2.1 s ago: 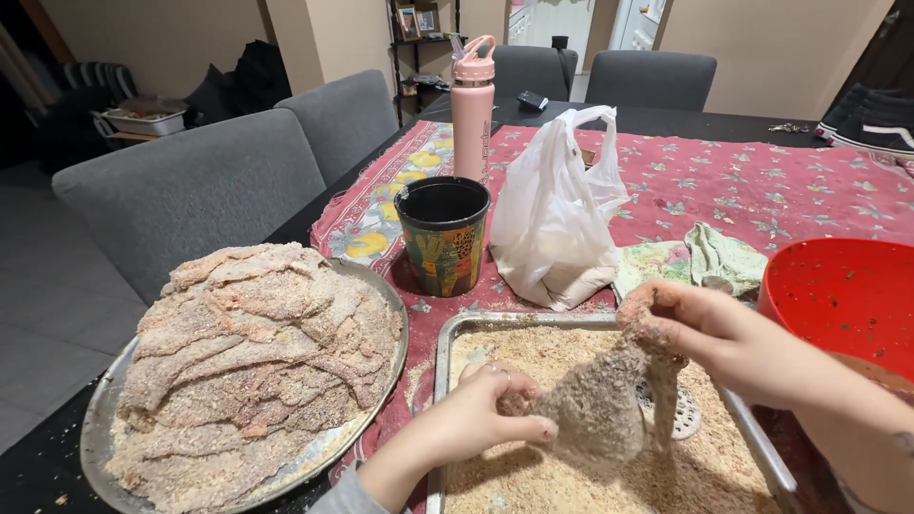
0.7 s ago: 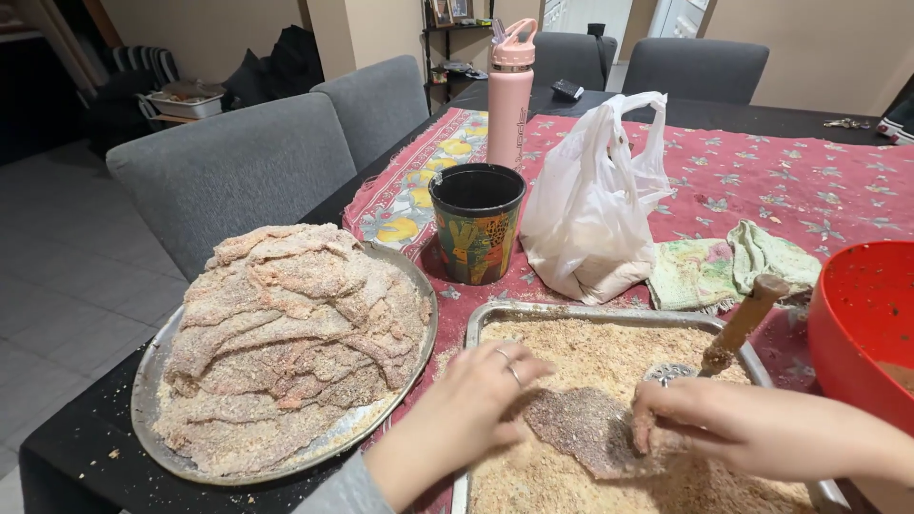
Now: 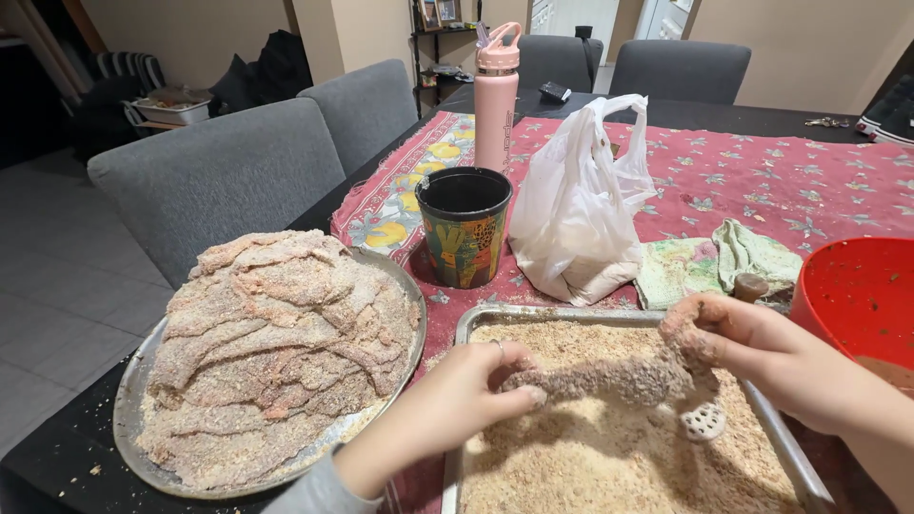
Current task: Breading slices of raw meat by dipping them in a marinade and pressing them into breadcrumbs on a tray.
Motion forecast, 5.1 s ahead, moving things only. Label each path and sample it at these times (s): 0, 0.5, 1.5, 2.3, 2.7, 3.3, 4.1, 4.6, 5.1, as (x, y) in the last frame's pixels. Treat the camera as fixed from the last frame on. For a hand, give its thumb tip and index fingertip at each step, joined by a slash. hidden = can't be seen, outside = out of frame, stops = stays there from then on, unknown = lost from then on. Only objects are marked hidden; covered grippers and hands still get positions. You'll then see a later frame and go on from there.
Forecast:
breaded meat cutlet: (603, 380) (575, 437) (610, 424) (659, 296) (574, 245) (287, 287) (152, 311) hidden hidden
marinated meat slice: hidden hidden hidden hidden hidden hidden hidden (791, 391) (824, 398)
large red plastic bowl: (861, 311) (861, 311) (861, 311) (861, 311) (861, 311) (861, 311) (861, 311) outside outside
left hand: (538, 402)/(536, 381) (555, 462)/(552, 391) (537, 426)/(526, 411) (607, 384)/(608, 359) (500, 356)/(500, 335) (268, 359)/(227, 336) (379, 411)/(378, 401) (741, 471)/(750, 448) unknown
right hand: (685, 337)/(674, 334) (613, 481)/(578, 405) (689, 427)/(674, 393) (692, 189)/(679, 180) (651, 140)/(635, 129) (280, 177)/(295, 175) (824, 283)/(822, 273) (849, 470)/(884, 447) (840, 441)/(815, 406)

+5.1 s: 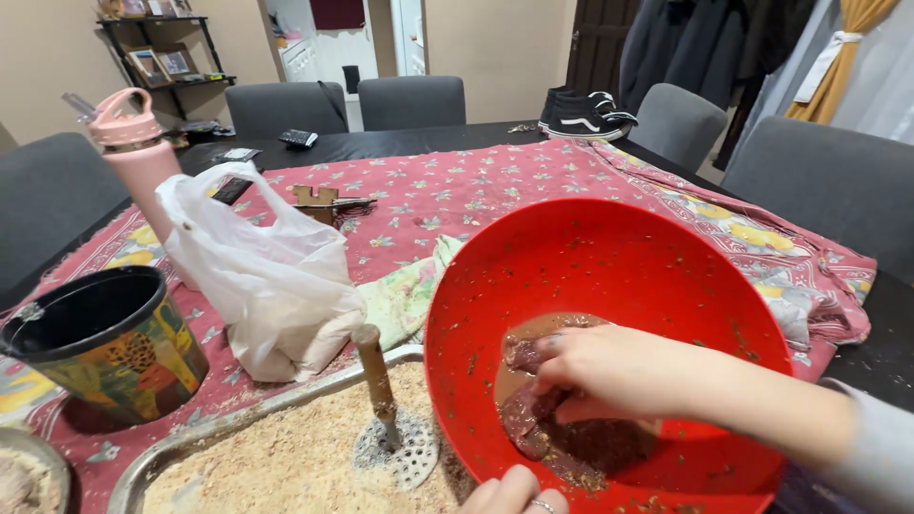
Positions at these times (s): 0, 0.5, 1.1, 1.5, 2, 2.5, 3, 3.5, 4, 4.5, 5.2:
marinated meat slice: (540, 400) (561, 389) (601, 328) (602, 298) (563, 279) (534, 306) (570, 348) (555, 348) (541, 358) (546, 359) (521, 309)
right hand: (566, 430)/(547, 400) (569, 361)/(572, 348) (614, 252)/(612, 265) (645, 231)/(642, 244) (599, 299)/(581, 287) (595, 287)/(595, 293) (588, 280)/(590, 289) (592, 286)/(589, 294) (570, 321)/(572, 314) (579, 289)/(579, 297) (607, 284)/(611, 288)

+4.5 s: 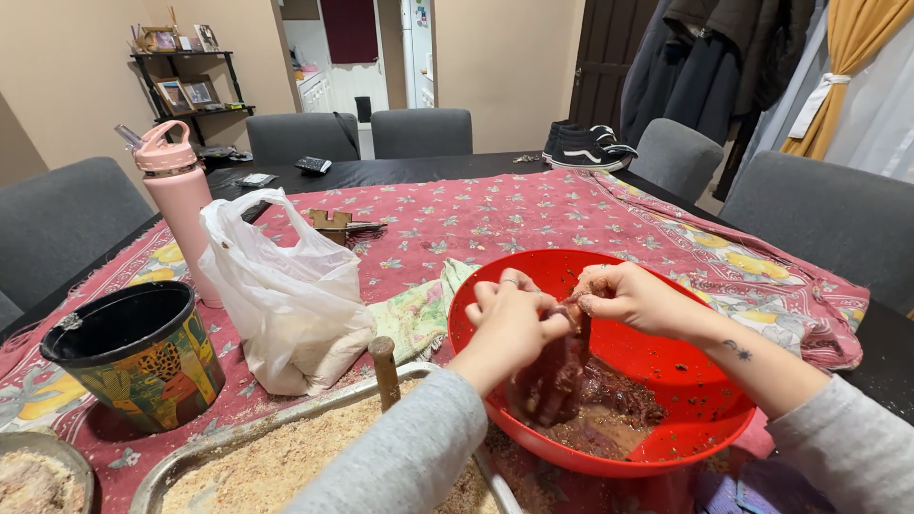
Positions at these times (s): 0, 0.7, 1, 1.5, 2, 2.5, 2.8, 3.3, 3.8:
marinated meat slice: (548, 368) (526, 322) (505, 290) (465, 226) (529, 301) (559, 324) (568, 437) (586, 350) (332, 491)
left hand: (569, 331)/(559, 315) (525, 279)/(518, 273) (504, 234)/(498, 233) (476, 149)/(470, 161) (540, 218)/(532, 217) (517, 296)/(512, 284) (515, 439)/(520, 412) (526, 328)/(522, 313) (266, 441)/(255, 419)
right hand: (580, 304)/(580, 311) (609, 302)/(612, 305) (612, 306)/(625, 311) (621, 321)/(627, 320) (568, 285)/(537, 269) (592, 296)/(593, 278) (619, 467)/(625, 439) (646, 299)/(656, 269) (410, 396)/(417, 358)

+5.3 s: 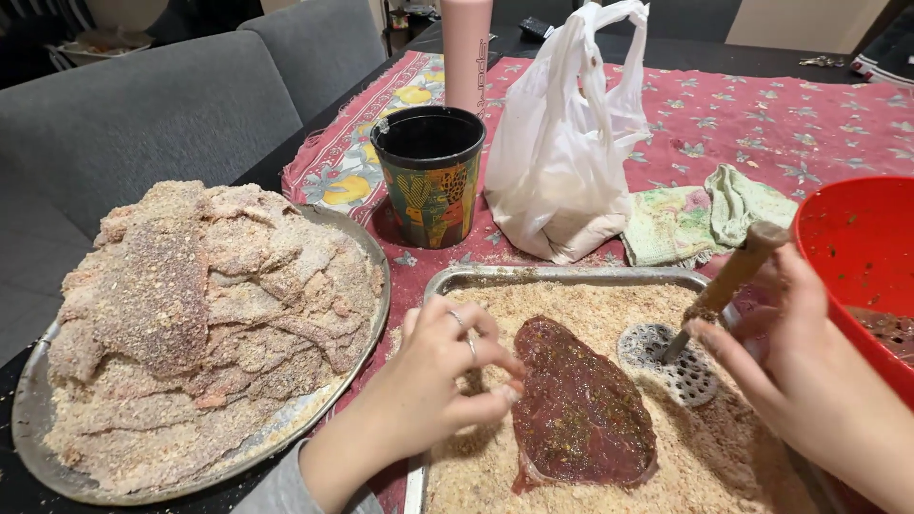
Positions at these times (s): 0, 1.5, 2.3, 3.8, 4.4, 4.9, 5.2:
left hand: (514, 411)/(514, 387) (502, 361)/(503, 338) (497, 337)/(487, 317) (509, 352)/(506, 307) (543, 495)/(500, 418) (549, 404)/(542, 341) (525, 410)/(487, 393)
right hand: (709, 335)/(771, 254) (712, 325)/(728, 313) (716, 300)/(752, 257) (667, 416)/(669, 387) (627, 491)/(635, 406) (640, 400)/(631, 377) outside

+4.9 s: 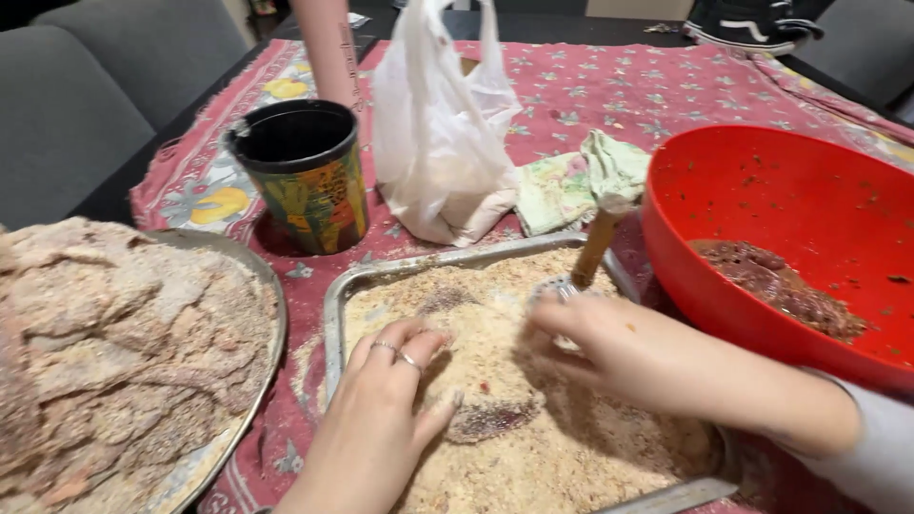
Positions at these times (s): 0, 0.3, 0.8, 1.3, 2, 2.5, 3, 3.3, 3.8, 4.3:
marinated meat slice: (478, 364) (478, 364) (455, 373) (459, 394) (472, 405) (498, 395) (463, 277) (465, 387) (465, 387) (451, 384)
left hand: (454, 399)/(437, 337) (432, 411)/(395, 401) (409, 373)/(384, 343) (408, 369)/(382, 336) (400, 364)/(375, 333) (444, 367)/(398, 316) (425, 328)/(401, 277) (419, 479)/(425, 399) (403, 453)/(383, 352) (409, 366)/(396, 313)
right hand: (535, 375)/(528, 353) outside (524, 455)/(469, 401) (485, 449)/(436, 380) (486, 424)/(453, 348) (516, 360)/(492, 308) (522, 305)/(520, 247) (584, 415)/(563, 364) (568, 421)/(560, 368) (507, 487)/(454, 406)

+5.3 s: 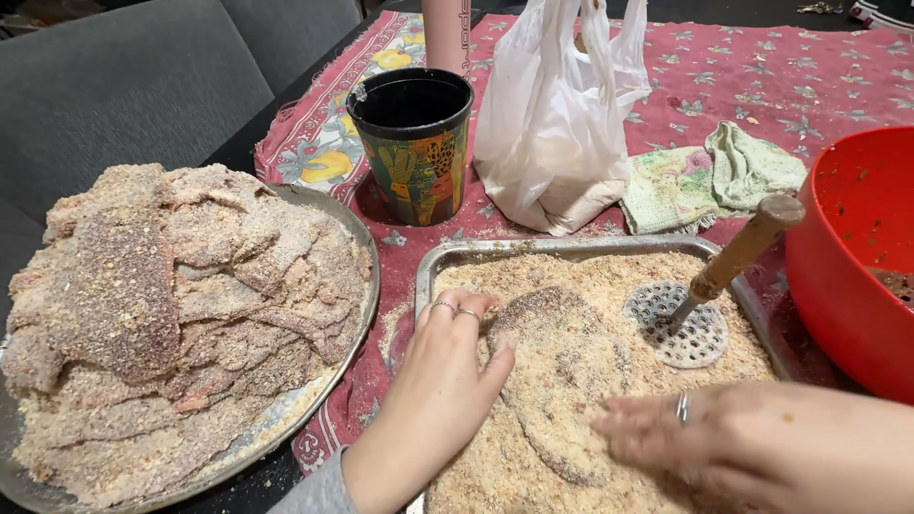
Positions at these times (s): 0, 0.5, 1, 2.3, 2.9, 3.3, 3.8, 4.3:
marinated meat slice: (560, 383) (560, 383) (560, 383) (565, 361) (558, 393) (553, 389) (570, 378) (571, 360)
left hand: (508, 345)/(488, 305) (559, 423)/(565, 374) (550, 315)/(497, 281) (499, 302)/(501, 270) (488, 299)/(495, 272) (490, 299)/(493, 272) (534, 349)/(504, 291) (526, 405)/(537, 333)
right hand: (678, 479)/(596, 439) (670, 477)/(609, 435) (614, 330)/(595, 280) (583, 439)/(527, 388) (559, 401)/(521, 330) (565, 423)/(532, 326) (607, 332)/(580, 294) (661, 409)/(637, 358)

